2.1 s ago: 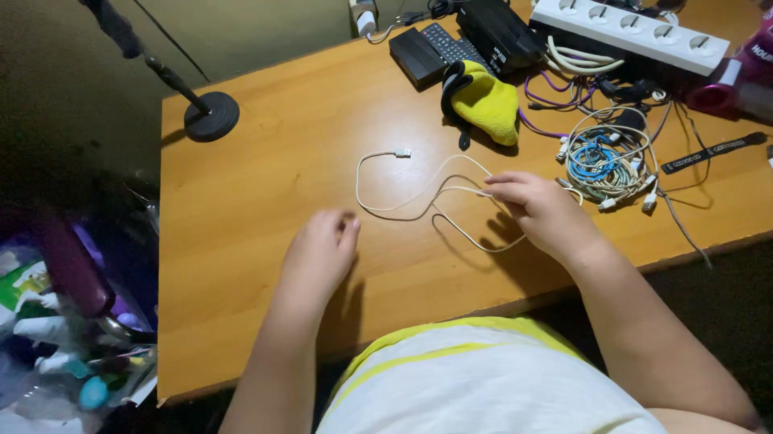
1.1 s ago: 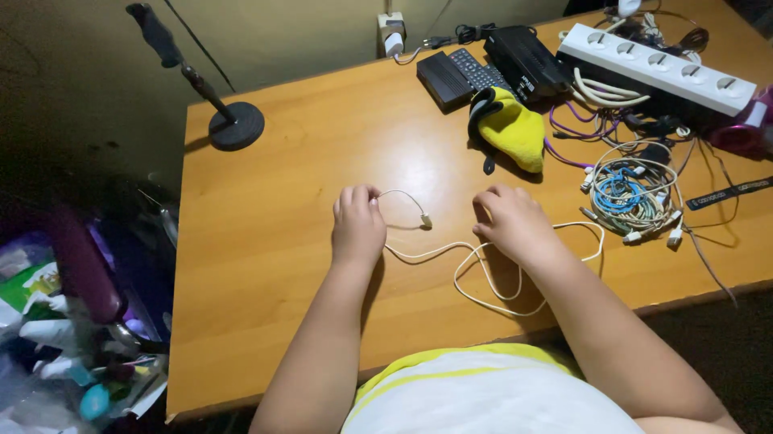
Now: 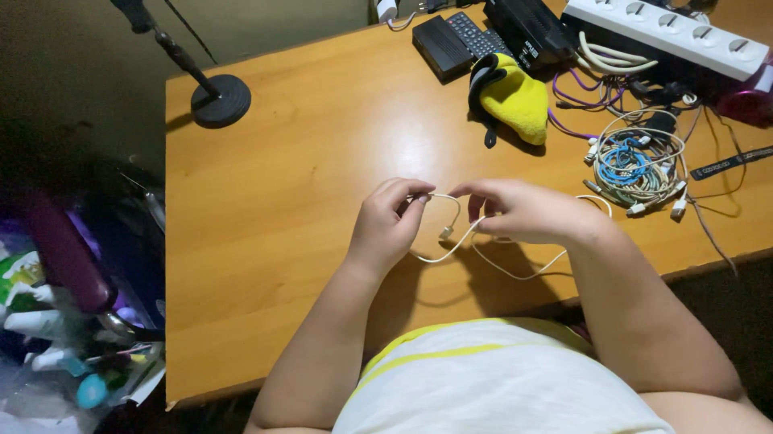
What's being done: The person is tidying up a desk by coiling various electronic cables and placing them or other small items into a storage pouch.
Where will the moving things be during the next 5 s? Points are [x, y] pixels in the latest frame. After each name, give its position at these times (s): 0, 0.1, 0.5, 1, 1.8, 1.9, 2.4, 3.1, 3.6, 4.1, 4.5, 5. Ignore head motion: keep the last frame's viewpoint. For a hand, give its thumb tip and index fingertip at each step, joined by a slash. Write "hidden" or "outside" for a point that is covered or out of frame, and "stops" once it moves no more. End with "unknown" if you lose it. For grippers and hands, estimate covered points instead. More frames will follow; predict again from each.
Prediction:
white USB cable: [459, 241] [458, 232] [462, 204] [449, 200] [407, 193] [411, 190] [449, 181] [458, 187] [419, 186] [389, 182] [441, 233] [496, 173]
left hand: [422, 197]/[429, 190] [415, 190]/[421, 180] [406, 187]/[409, 171] [395, 185]/[411, 169] [342, 199]/[397, 168] [351, 209]/[403, 157] [412, 194]/[426, 184] [441, 229]/[444, 221] [434, 203]/[415, 168] [401, 197]/[418, 183] [428, 215]/[448, 225] [496, 186]/[490, 137]
right hand: [478, 223]/[453, 199] [480, 210]/[465, 189] [487, 178]/[473, 132] [470, 179]/[472, 156] [434, 173]/[430, 163] [437, 169]/[432, 160] [478, 158]/[474, 155] [474, 167]/[472, 145] [431, 182]/[427, 156] [402, 193]/[379, 174] [451, 203]/[436, 182] [529, 156]/[523, 149]

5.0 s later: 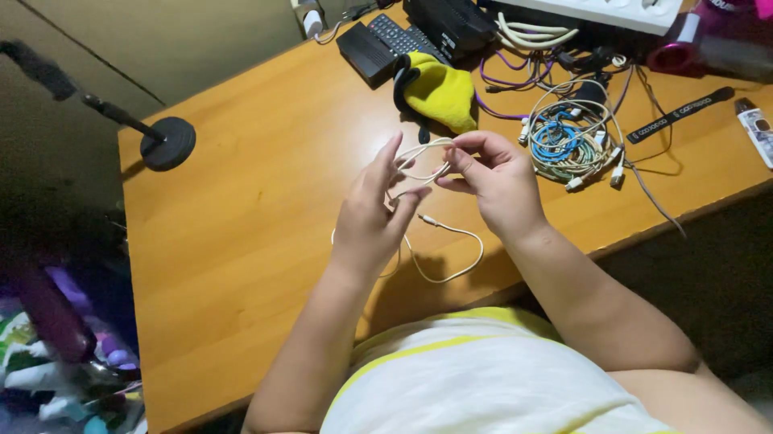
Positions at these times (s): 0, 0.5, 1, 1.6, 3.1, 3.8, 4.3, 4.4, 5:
white USB cable: [423, 175] [422, 185] [362, 212] [323, 198] [374, 188] [364, 193] [356, 193] [348, 193] [316, 201]
left hand: [421, 189]/[404, 142] [409, 223]/[405, 213] [327, 219]/[337, 193] [287, 217]/[262, 186] [355, 183]/[381, 186] [343, 184]/[341, 180] [356, 198]/[354, 182] [374, 205]/[358, 181] [279, 187]/[310, 188]
right hand: [455, 152]/[450, 146] [465, 146]/[461, 140] [390, 196]/[376, 184] [382, 171]/[381, 167] [438, 169]/[437, 154] [388, 206]/[365, 199] [365, 214]/[358, 203] [365, 229]/[355, 205] [347, 252]/[359, 184]

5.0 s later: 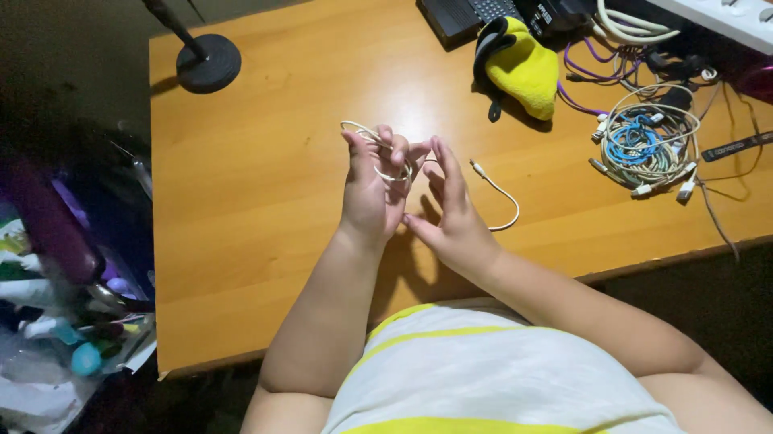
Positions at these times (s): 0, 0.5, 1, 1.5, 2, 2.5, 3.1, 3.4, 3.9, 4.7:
white USB cable: [389, 157] [433, 198] [439, 158] [480, 187] [410, 113] [564, 175] [484, 202] [440, 163] [514, 238] [411, 192]
left hand: [353, 133]/[387, 141] [433, 200]/[456, 225] [425, 168]/[433, 141] [443, 183]/[444, 146] [279, 125]/[286, 117] [495, 206]/[514, 185] [417, 156]/[435, 177] [360, 135]/[391, 146] [491, 144]/[488, 134] [366, 164]/[411, 167]
right hand: [407, 218]/[439, 147] [448, 179]/[432, 154] [512, 134]/[474, 184] [493, 162]/[474, 134] [679, 80]/[685, 73] [611, 98]/[611, 51] [463, 149]/[455, 135] [446, 188]/[429, 161] [494, 210]/[486, 191] [425, 145]/[415, 134]

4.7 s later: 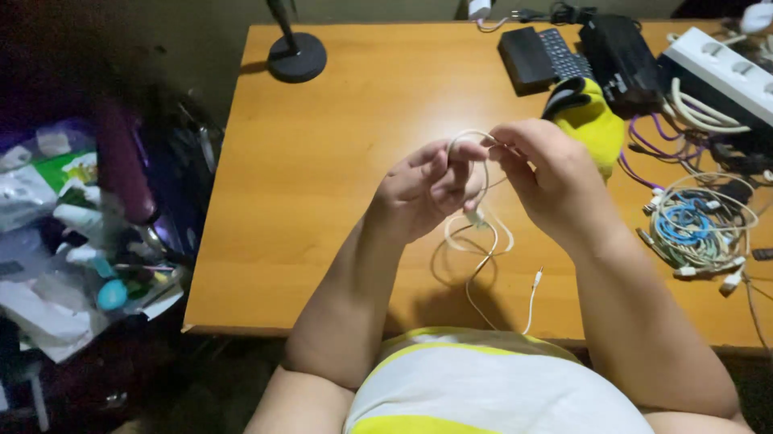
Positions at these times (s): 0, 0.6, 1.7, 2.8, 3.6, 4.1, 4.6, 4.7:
white USB cable: [477, 199] [487, 218] [429, 141] [484, 188] [497, 197] [546, 230] [434, 141] [448, 144]
left hand: [445, 161]/[485, 175] [475, 159]/[486, 142] [429, 128]/[447, 115] [452, 172]/[468, 198] [496, 193]/[491, 194] [527, 220]/[528, 246] [448, 147]/[459, 146] [461, 152]/[468, 152]
right hand: [499, 158]/[493, 146] [481, 239]/[476, 244] [428, 202]/[420, 197] [504, 169]/[504, 160] [550, 217]/[543, 208] [575, 187]/[576, 180] [457, 226]/[448, 207] [465, 231]/[457, 213]

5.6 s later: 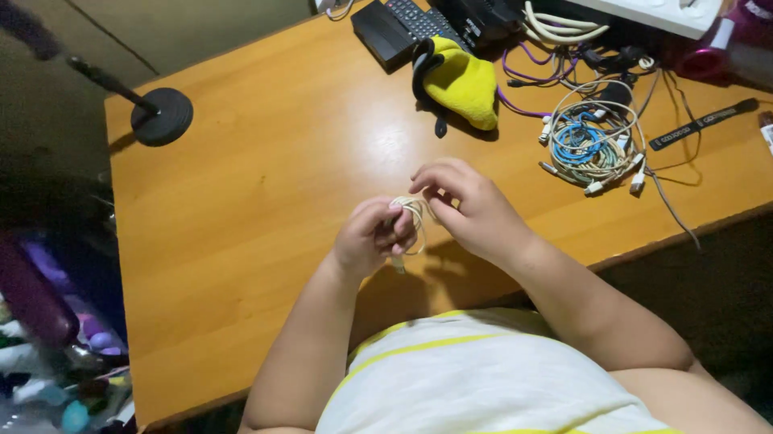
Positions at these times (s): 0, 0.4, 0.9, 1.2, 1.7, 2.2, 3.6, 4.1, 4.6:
white USB cable: [411, 217] [384, 205] [412, 170] [413, 171] [380, 164] [256, 240] [220, 257] [202, 250] [198, 265]
left hand: [398, 209]/[398, 233] [361, 193]/[359, 217] [372, 173]/[389, 164] [403, 182]/[411, 176] [378, 186]/[370, 165] [244, 266]/[248, 239] [186, 257]/[177, 254] [208, 280]/[166, 237] [177, 272]/[121, 239]
right hand: [424, 198]/[420, 191] [397, 212]/[384, 188] [429, 167]/[419, 157] [433, 167]/[423, 158] [394, 170]/[386, 157] [266, 230]/[256, 223] [225, 244]/[216, 241] [216, 239]/[204, 231] [293, 243]/[281, 224]

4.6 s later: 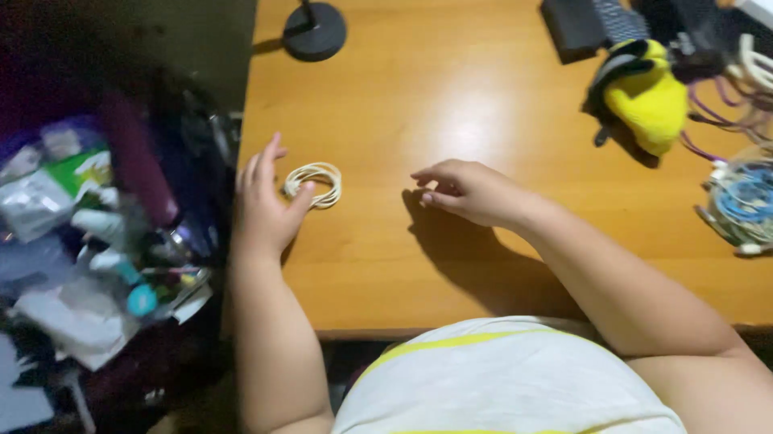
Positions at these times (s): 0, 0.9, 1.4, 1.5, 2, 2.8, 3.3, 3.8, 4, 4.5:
coiled blue cable: [749, 199] [752, 195] outside outside [702, 218] [495, 143] [496, 153] [501, 146] [489, 129] [499, 141]
yellow cloth with black trim: [640, 96] [640, 96] [640, 96] [640, 96] [640, 96] [604, 92] [572, 130] [529, 143] [516, 152] [522, 156]
left hand: [311, 188]/[278, 138] [581, 264]/[577, 194] [591, 264]/[584, 191] [596, 263]/[587, 190] [690, 216]/[691, 182] [480, 137]/[481, 123] [480, 140]/[478, 134] [496, 136]/[484, 136] [487, 137]/[476, 140] [496, 144]/[489, 141]
right hand: [426, 199]/[415, 177] [772, 199]/outside outside outside [721, 202]/[706, 182] [606, 119]/[640, 83] [565, 121]/[583, 100] [565, 138]/[534, 107] [563, 141]/[531, 130] [526, 146]/[535, 119]

